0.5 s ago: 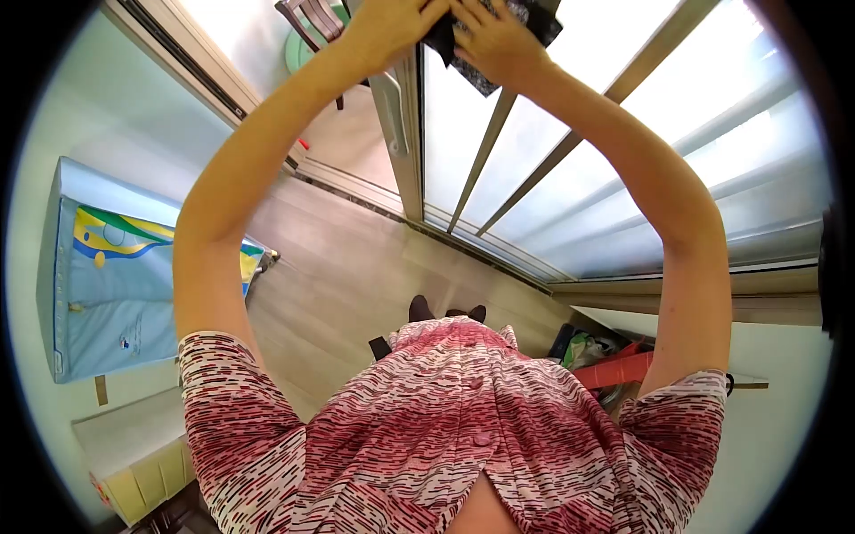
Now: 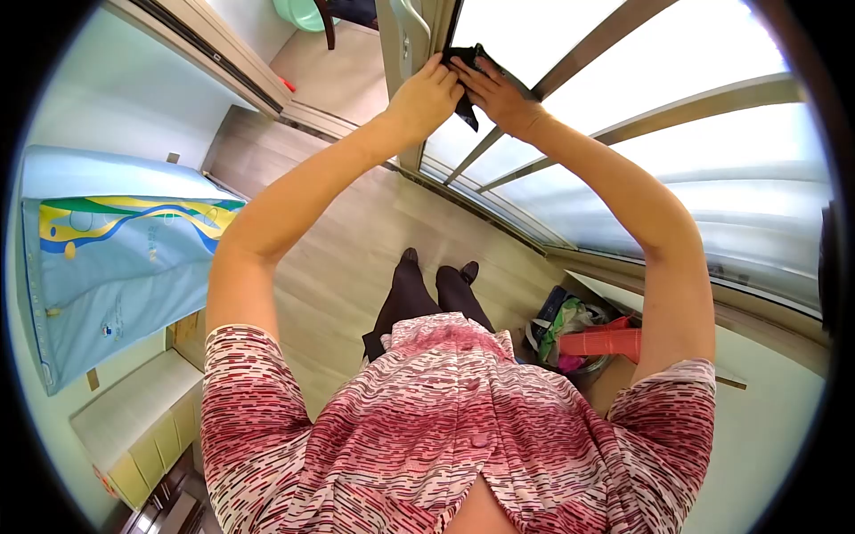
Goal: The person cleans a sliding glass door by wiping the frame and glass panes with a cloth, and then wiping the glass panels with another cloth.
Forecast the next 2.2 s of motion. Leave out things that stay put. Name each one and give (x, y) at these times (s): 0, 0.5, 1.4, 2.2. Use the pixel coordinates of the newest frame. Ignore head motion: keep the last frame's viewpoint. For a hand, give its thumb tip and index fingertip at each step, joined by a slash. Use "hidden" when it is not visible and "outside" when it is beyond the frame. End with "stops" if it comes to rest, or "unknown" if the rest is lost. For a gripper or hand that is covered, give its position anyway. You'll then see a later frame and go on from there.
black cleaning cloth: (478, 80) (446, 132) (449, 188) (540, 247)
left hand: (444, 97)/(454, 86) (428, 142)/(432, 131) (437, 174)/(441, 174) (533, 229)/(536, 230)
right hand: (485, 96)/(470, 81) (449, 137)/(439, 120) (447, 189)/(441, 181) (529, 238)/(533, 237)

